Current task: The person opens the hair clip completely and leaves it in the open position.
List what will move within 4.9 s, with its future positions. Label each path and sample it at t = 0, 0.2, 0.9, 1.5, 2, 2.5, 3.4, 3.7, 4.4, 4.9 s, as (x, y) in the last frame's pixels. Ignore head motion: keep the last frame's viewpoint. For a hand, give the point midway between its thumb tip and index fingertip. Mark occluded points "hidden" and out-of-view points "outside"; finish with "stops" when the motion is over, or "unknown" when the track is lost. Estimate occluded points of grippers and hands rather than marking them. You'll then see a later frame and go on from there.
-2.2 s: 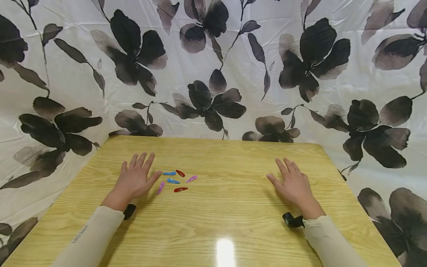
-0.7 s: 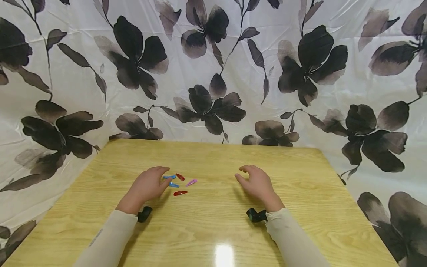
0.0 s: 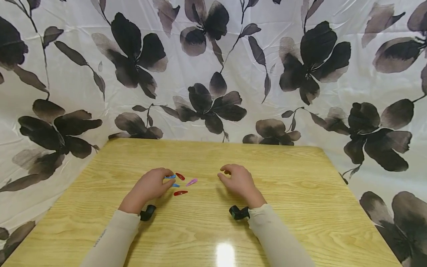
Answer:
left hand: (169, 178) (168, 179) (170, 184) (169, 186) (169, 192) (170, 194) (170, 193) (171, 193) (178, 192) (179, 191)
right hand: (213, 171) (209, 173) (194, 177) (187, 183) (183, 188) (180, 191) (180, 192) (182, 190) (186, 189) (188, 188)

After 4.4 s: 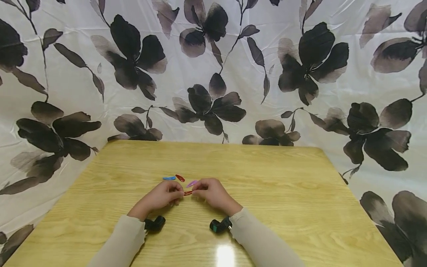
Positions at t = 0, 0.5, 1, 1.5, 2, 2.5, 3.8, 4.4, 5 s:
red snap hair clip: (187, 194) (188, 193) (189, 190) (188, 190) (189, 188) (189, 184) (189, 181) stops
left hand: (178, 193) (179, 193) (180, 193) (180, 192) (181, 189) (181, 186) stops
right hand: (186, 191) (188, 189) (188, 188) (187, 189) (187, 187) (187, 184) (188, 180) stops

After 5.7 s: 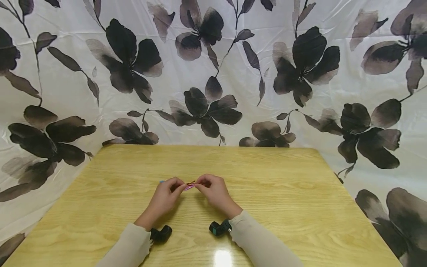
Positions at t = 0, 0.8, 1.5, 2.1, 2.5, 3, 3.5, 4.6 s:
red snap hair clip: (191, 184) (193, 189) (193, 194) stops
left hand: (181, 185) (183, 190) (184, 195) (183, 198) (182, 198) (182, 197) (180, 193) (169, 182)
right hand: (190, 183) (193, 188) (194, 192) (194, 195) (194, 195) (193, 195) (192, 194) (190, 187)

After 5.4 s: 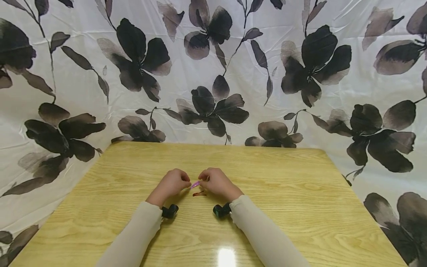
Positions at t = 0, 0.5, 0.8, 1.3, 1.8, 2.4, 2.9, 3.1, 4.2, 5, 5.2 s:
pink snap hair clip: (195, 185) (196, 185) (197, 185) (196, 185) (197, 183) (199, 178) (202, 177) (202, 177) (199, 178) stops
left hand: (185, 183) (186, 186) (188, 186) (185, 186) (187, 183) (190, 177) (192, 175) (192, 175) (189, 179) stops

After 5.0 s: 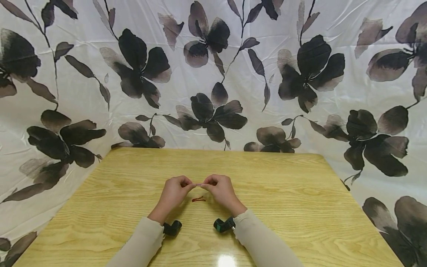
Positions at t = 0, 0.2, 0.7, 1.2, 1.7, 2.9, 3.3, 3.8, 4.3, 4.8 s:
pink snap hair clip: (199, 185) (199, 185) (199, 184) (198, 186) (198, 190) (197, 193) stops
left hand: (188, 185) (189, 185) (189, 186) (188, 187) (188, 190) (187, 194) (186, 193) (181, 188) (177, 185) (171, 186)
right hand: (196, 184) (196, 184) (196, 184) (196, 186) (197, 189) (196, 191) (196, 191) (194, 187) (188, 186) (181, 188)

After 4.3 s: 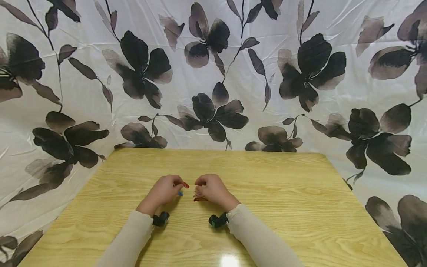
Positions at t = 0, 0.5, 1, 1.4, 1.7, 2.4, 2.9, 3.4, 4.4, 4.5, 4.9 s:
blue snap hair clip: (180, 194) (180, 194) (180, 194) (179, 193) (178, 194) (180, 194) (182, 191) (188, 187) (198, 187) stops
left hand: (179, 184) (173, 186) (170, 189) (171, 189) (171, 190) (171, 192) (173, 189) (179, 184) (189, 185) stops
right hand: (190, 185) (183, 188) (178, 190) (177, 194) (177, 194) (179, 193) (181, 190) (186, 187) (195, 185) stops

